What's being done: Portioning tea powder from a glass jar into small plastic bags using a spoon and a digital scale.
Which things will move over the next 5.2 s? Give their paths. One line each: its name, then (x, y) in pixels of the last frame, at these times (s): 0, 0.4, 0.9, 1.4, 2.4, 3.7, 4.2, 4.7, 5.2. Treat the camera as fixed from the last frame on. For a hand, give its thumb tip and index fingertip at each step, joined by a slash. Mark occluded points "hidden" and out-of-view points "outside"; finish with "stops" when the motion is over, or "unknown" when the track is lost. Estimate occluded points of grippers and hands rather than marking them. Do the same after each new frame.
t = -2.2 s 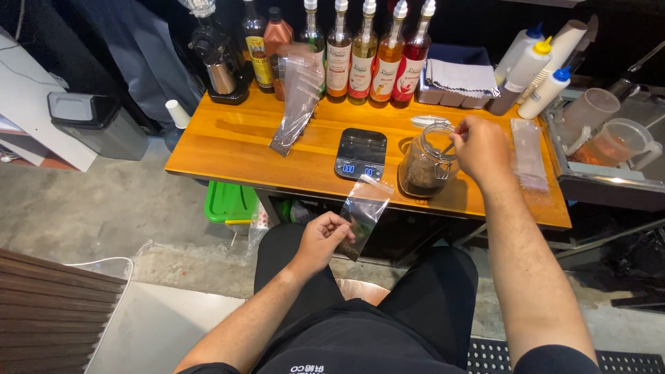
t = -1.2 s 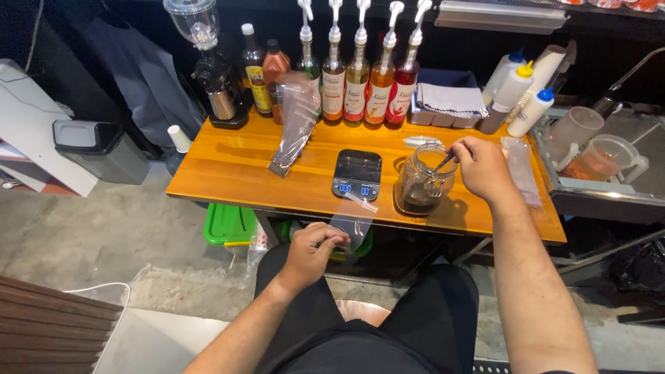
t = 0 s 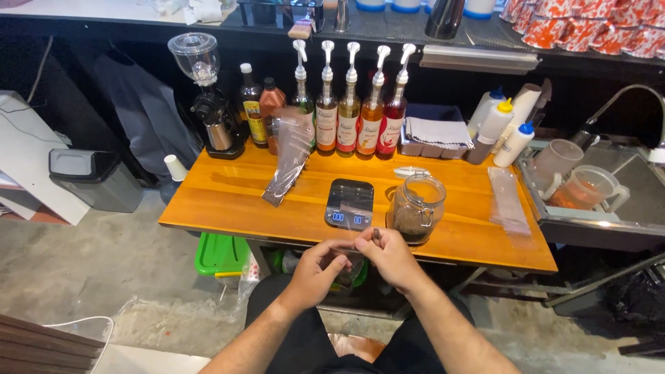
long metal spoon: (375, 237) (398, 236) (438, 235) (446, 233) (386, 236) (378, 263) (389, 257) (422, 227) (449, 189)
small clear plastic bag: (351, 255) (346, 256) (346, 253) (352, 243) (351, 271) (360, 281) (357, 280) (360, 271) (323, 221)
left hand: (345, 257)/(355, 245) (348, 252)/(347, 259) (348, 250)/(350, 248) (360, 256)/(352, 253) (357, 276)/(353, 262) (353, 273)/(372, 287) (352, 272)/(372, 289) (349, 276)/(367, 287) (325, 221)/(341, 221)
right hand: (355, 241)/(354, 247) (360, 236)/(353, 242) (456, 213)/(427, 222) (504, 232)/(466, 230) (388, 217)/(383, 229) (390, 234)/(393, 248) (407, 225)/(405, 243) (452, 202)/(441, 210) (484, 171)/(480, 187)

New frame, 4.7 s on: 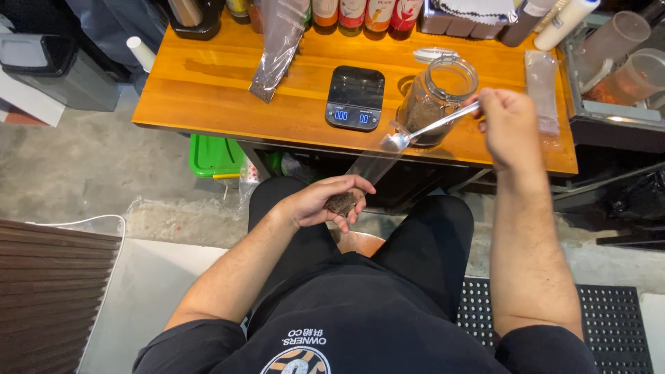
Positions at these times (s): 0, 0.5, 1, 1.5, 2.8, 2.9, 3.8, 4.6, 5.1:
long metal spoon: (439, 124) (478, 75) (460, 85) stops
small clear plastic bag: (366, 175) (323, 117) (355, 76) (364, 74) (365, 73) (366, 62) (277, 42) hidden hidden
bunch of tea-filled plastic bags: (279, 45) (279, 45) (279, 45) (279, 45) (279, 45) (279, 45) (280, 22) (275, 7) (276, 4)
left hand: (354, 180)/(373, 191) (326, 116)/(344, 117) (354, 67)/(358, 56) (323, 47)/(326, 50) (360, 46)/(364, 50) (360, 34)/(361, 38) (292, 90)/(251, 50) (293, 61)/(248, 18) (288, 53)/(245, 17)
right hand: (485, 91)/(469, 103) (534, 48)/(524, 70) (385, 192)/(385, 190) (369, 218)/(367, 220) stops

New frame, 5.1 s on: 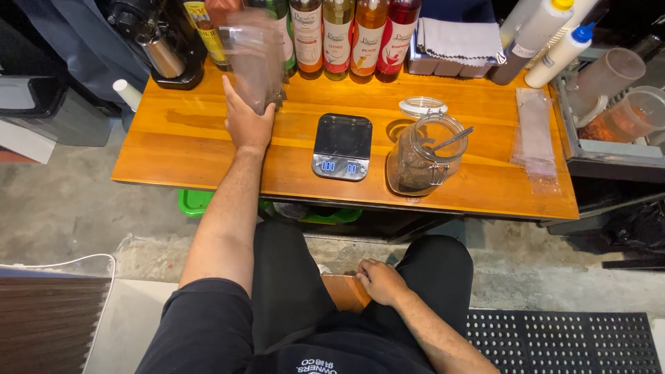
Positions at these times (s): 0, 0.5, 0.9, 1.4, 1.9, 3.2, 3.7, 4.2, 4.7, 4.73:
small clear plastic bag: hidden hidden hidden (538, 133) (538, 130) (542, 147) (544, 152) (553, 179) (356, 278) (354, 279)
bunch of tea-filled plastic bags: (256, 62) (258, 81) stops
left hand: (271, 107)/(223, 77) (274, 135)/(246, 116) (282, 158)/(280, 144) (281, 158)/(280, 150) (280, 156)/(282, 152) (279, 155)/(281, 153) (278, 155)/(281, 152) (272, 173)/(273, 169) (366, 279)/(367, 279) (363, 278)/(366, 277)
right hand: (359, 276)/(362, 276) (394, 246)/(395, 254) (522, 195)/(528, 203) (519, 162)/(519, 160) (523, 159)/(524, 159) (560, 155)/(557, 160) (575, 154)/(565, 155) (570, 193)/(562, 188) (371, 274)/(364, 272) (369, 275)/(362, 273)

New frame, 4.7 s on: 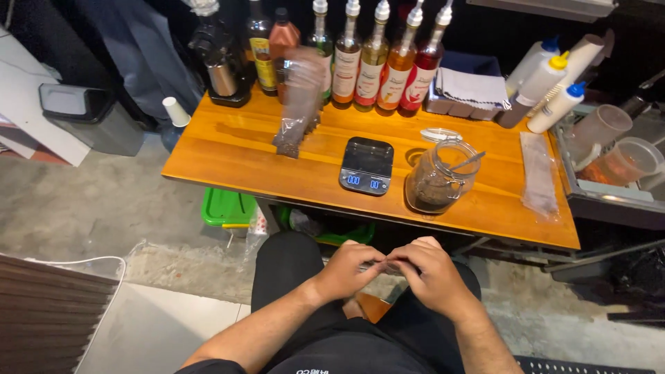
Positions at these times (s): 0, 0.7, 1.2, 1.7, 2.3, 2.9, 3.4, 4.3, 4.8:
small clear plastic bag: (380, 266) (373, 274) (386, 266) (386, 262) (380, 270) (380, 278) (374, 286) (376, 280) (378, 276)
left hand: (389, 266)/(390, 267) (366, 276)/(371, 277) (376, 269)/(374, 269) (377, 268)/(374, 268) (378, 277)/(375, 264) (383, 288)/(382, 276) (378, 294)/(381, 276) (376, 281)/(385, 261) (379, 280)/(390, 260)
right hand: (395, 261)/(389, 260) (387, 265)/(383, 259) (401, 276)/(403, 263) (393, 271)/(396, 266) (391, 265)/(391, 266) (378, 283)/(376, 277) (378, 289)/(369, 271) (384, 279)/(374, 272) (388, 277)/(377, 261)

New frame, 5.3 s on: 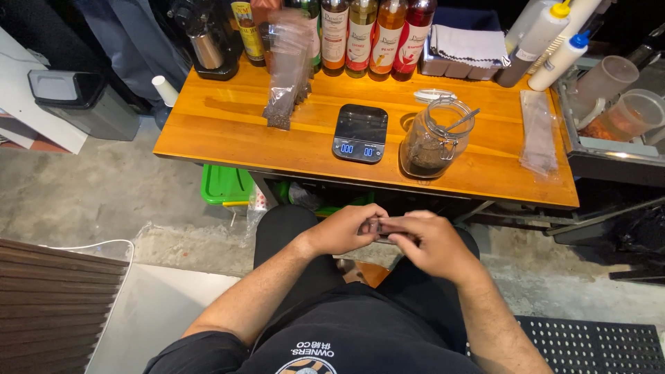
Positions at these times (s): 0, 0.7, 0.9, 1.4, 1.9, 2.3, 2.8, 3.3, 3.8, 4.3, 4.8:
long metal spoon: (460, 122) (459, 124) (446, 125) (444, 124) (451, 121) (478, 121) (492, 112) (500, 104) (460, 120) (499, 96) (456, 128)
small clear plastic bag: (376, 230) (367, 187) (368, 187) (370, 188) (370, 188) (368, 182) (381, 184) (402, 167) (399, 172) (390, 171) (381, 166)
left hand: (377, 238)/(387, 220) (364, 206)/(368, 183) (364, 208)/(368, 187) (365, 210)/(369, 188) (366, 210)/(369, 189) (373, 203)/(375, 183) (388, 162)/(405, 167) (402, 153)/(424, 166) (399, 146)/(425, 157) (392, 149)/(414, 154) (380, 147)/(401, 148)
right hand: (394, 233)/(385, 219) (468, 113)/(471, 111) (450, 120)/(449, 118) (455, 117)/(451, 120) (458, 99)/(454, 118) (510, 99)/(493, 108) (543, 99)/(524, 104) (553, 91)/(536, 91) (498, 96)/(481, 102) (553, 71)/(525, 83) (461, 114)/(456, 124)

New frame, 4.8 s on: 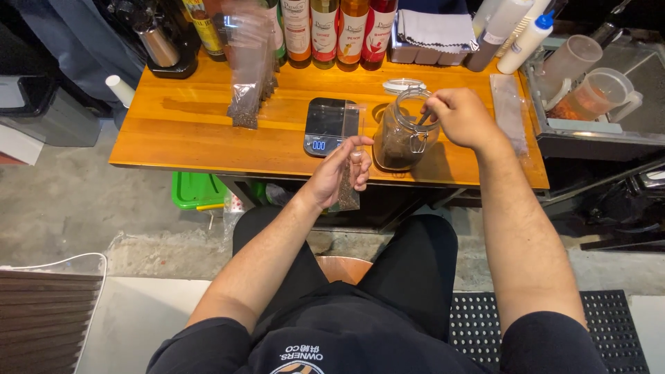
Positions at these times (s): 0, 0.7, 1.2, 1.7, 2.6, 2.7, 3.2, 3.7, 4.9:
long metal spoon: (425, 116) (462, 103) (475, 90) (432, 112) (443, 105) (430, 110) (434, 114) (454, 110) (425, 121)
small clear plastic bag: (350, 161) (362, 166) (371, 169) (369, 170) (289, 126) (296, 131) (338, 157) (354, 167) (369, 172)
left hand: (347, 142)/(370, 140) (356, 143)/(383, 148) (369, 146)/(393, 156) (366, 144)/(393, 154) (281, 108)/(306, 101) (293, 116)/(313, 104) (333, 144)/(355, 143) (347, 146)/(374, 150) (366, 149)/(390, 161)
right hand: (429, 102)/(424, 113) (502, 89)/(488, 92) (532, 72)/(513, 79) (469, 88)/(454, 94) (473, 83)/(462, 89) (447, 94)/(441, 98) (450, 94)/(439, 104) (495, 96)/(481, 97) (459, 97)/(444, 103)

